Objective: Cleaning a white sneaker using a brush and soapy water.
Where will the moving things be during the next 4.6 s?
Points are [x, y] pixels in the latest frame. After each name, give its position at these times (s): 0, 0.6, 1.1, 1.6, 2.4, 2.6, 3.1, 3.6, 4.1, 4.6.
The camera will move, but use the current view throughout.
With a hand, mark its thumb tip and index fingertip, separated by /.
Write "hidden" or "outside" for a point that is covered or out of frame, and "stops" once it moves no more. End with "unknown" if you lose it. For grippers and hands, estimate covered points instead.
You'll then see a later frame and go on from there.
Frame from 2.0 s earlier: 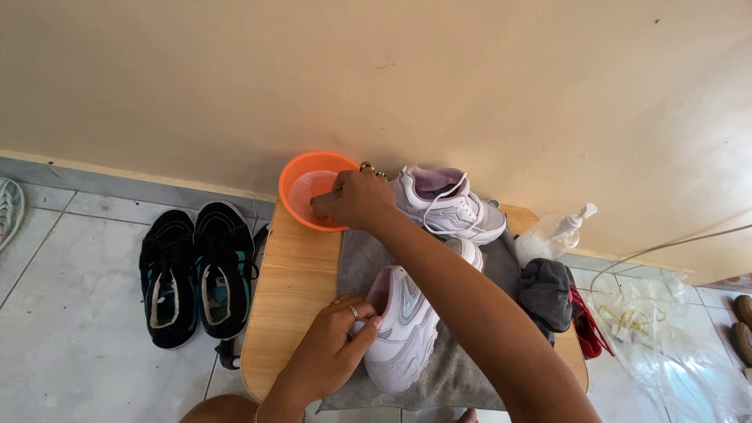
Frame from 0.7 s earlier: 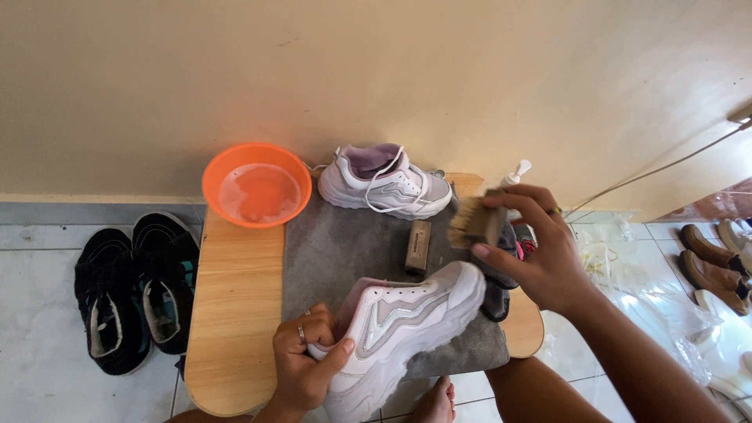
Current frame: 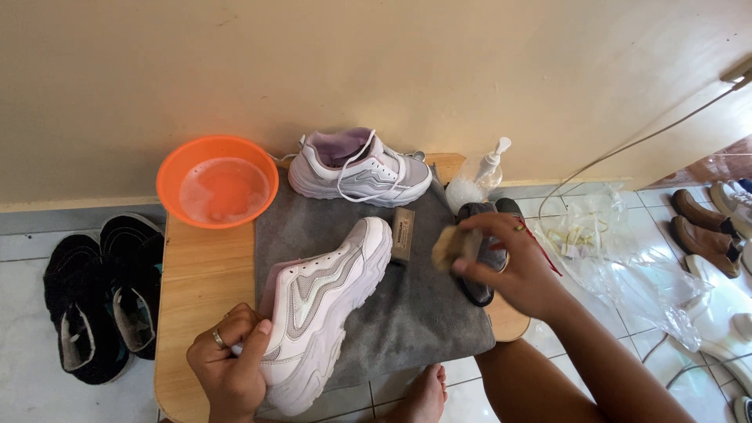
white sneaker without laces: [322, 303] [328, 298] [356, 293] [364, 301] stops
wooden brush with tan bristles: [456, 249] [438, 290] [436, 278] [464, 225] [428, 247] [423, 250] [432, 232] [431, 253] [438, 228] [439, 220]
wooden brush with dark bristles and printed label: [402, 235] [408, 239] [440, 208] stops
left hand: [266, 328]/[256, 355] [270, 323]/[261, 348] [298, 311]/[291, 337] [312, 320]/[294, 346] [316, 323]/[297, 351] stops
right hand: [457, 269]/[461, 229] [401, 269]/[408, 225] [443, 314]/[428, 252] [468, 251]/[473, 199] [441, 276]/[419, 229] [434, 280]/[415, 233] [428, 267]/[430, 215] [438, 293]/[425, 242] [446, 267]/[433, 204] [441, 258]/[435, 191]

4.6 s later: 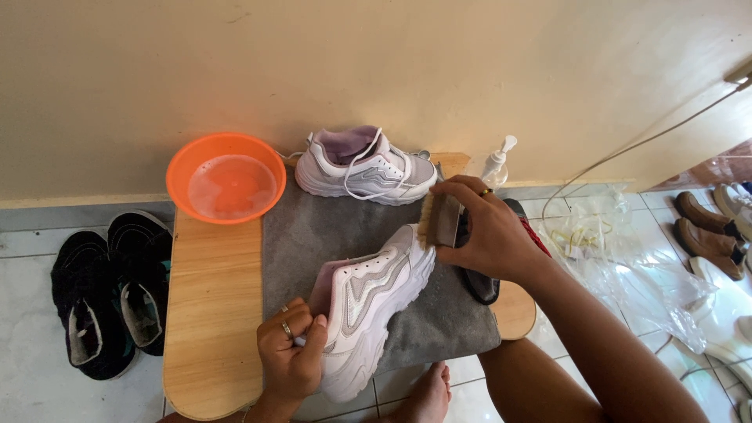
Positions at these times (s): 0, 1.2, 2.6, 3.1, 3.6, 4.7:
wooden brush with tan bristles: [439, 220] [438, 229] [404, 259] [421, 235] [397, 260] [401, 277]
left hand: [322, 322]/[306, 351] [320, 322]/[305, 352] [313, 325]/[309, 350] [330, 332]/[324, 360] [353, 344]/[350, 287] [341, 393]/[339, 290]
right hand: [442, 256]/[436, 191] [443, 266]/[436, 202] [402, 291]/[404, 234] [405, 263]/[421, 203] [385, 297]/[394, 228] [402, 311]/[393, 257]

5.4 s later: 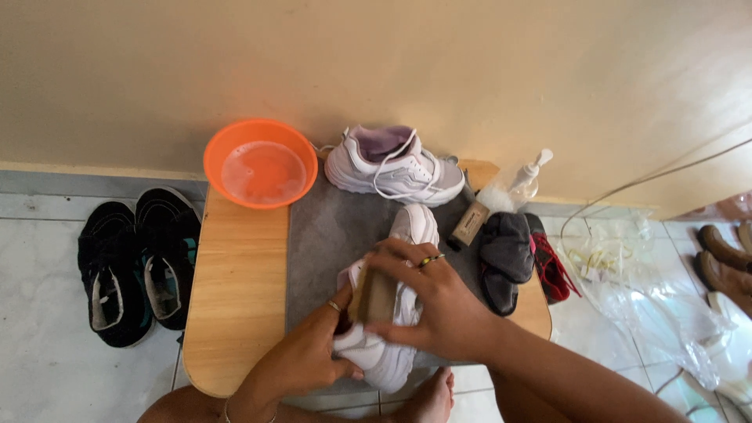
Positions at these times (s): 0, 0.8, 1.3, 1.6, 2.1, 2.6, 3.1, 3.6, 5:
wooden brush with tan bristles: [374, 295] [384, 278] [407, 277] [400, 336] [389, 309] [410, 239] [426, 248] [426, 271] [267, 165]
right hand: [374, 332]/[369, 262] [386, 316]/[378, 250] [417, 312]/[395, 259] [411, 377]/[384, 324] [394, 352]/[375, 288] [400, 267]/[412, 210] [418, 277]/[425, 221] [424, 303]/[419, 247] [251, 179]/[288, 134]

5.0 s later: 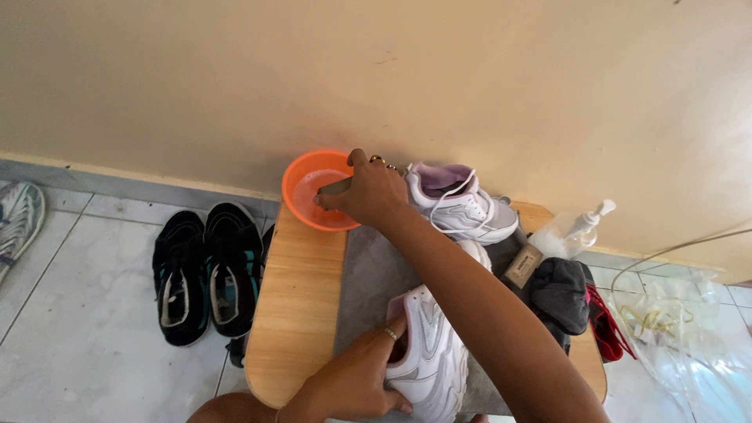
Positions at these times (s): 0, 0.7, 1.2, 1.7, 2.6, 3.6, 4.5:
wooden brush with tan bristles: [334, 192] [331, 177] [329, 176] [398, 244] [508, 339] [464, 285] [483, 293]
right hand: [319, 202]/[355, 165] [318, 181]/[353, 152] [314, 189]/[338, 159] [393, 280]/[400, 217] [507, 375]/[499, 314] [451, 322]/[471, 263] [476, 331]/[490, 277]

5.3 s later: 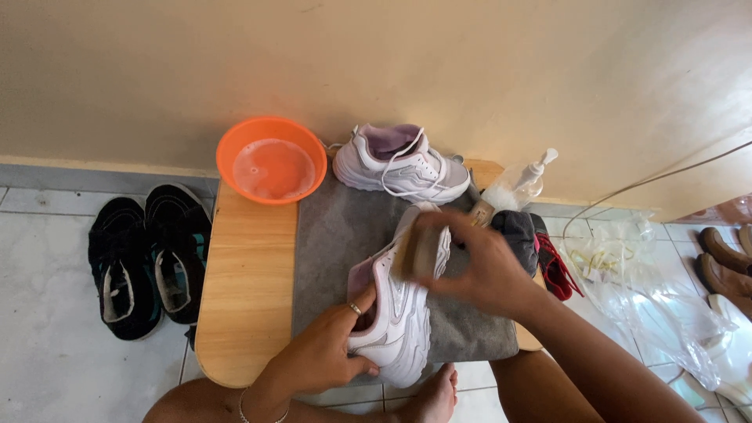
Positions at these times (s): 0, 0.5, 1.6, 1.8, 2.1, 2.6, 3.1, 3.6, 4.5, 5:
white sneaker without laces: [395, 297] [393, 287] [392, 286] [397, 280] [397, 286] [390, 291] [395, 278] [387, 296] stops
wooden brush with tan bristles: [417, 250] [419, 341] [412, 309] [415, 364] [401, 358] [412, 280] [400, 342] [403, 267] [406, 269] [406, 261]
left hand: [371, 374]/[383, 281] [368, 376]/[379, 282] [370, 377]/[382, 281] [371, 378]/[382, 278] [371, 380]/[382, 287] [370, 371]/[376, 277] [351, 372]/[387, 284] [351, 367]/[381, 275] [352, 355]/[382, 271] [351, 355]/[381, 277]
right hand: [420, 286]/[422, 225] [450, 383]/[404, 307] [430, 351]/[410, 291] [424, 390]/[392, 336] [415, 391]/[384, 343] [413, 323]/[412, 263] [408, 380]/[388, 319] [406, 316]/[400, 263] [409, 313]/[401, 252] [408, 302]/[405, 244]

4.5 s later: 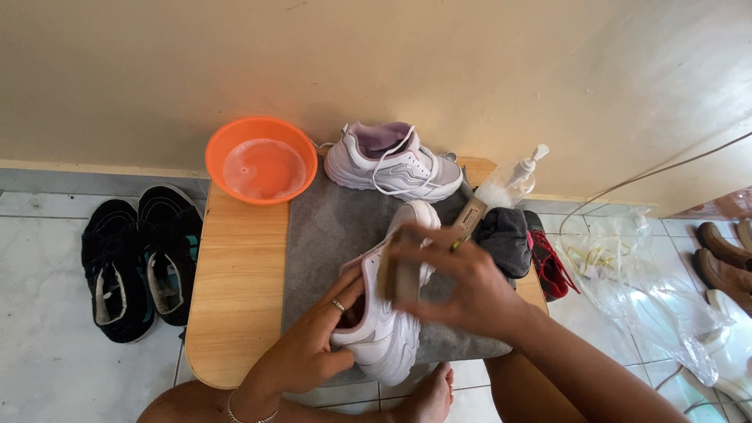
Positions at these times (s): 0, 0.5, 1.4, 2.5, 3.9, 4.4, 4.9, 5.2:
white sneaker without laces: [383, 296] [386, 301] [389, 298] [391, 297] [391, 294] [388, 299] [391, 279] [389, 279]
wooden brush with tan bristles: [399, 270] [400, 262] [428, 233] [417, 254] [422, 262] [400, 266] [401, 341] [408, 365]
right hand: [403, 314]/[394, 253] [402, 303]/[399, 245] [416, 265]/[434, 216] [416, 291]/[420, 241] [419, 304]/[431, 242] [403, 308]/[403, 238] [422, 377]/[378, 310] [430, 403]/[386, 340]

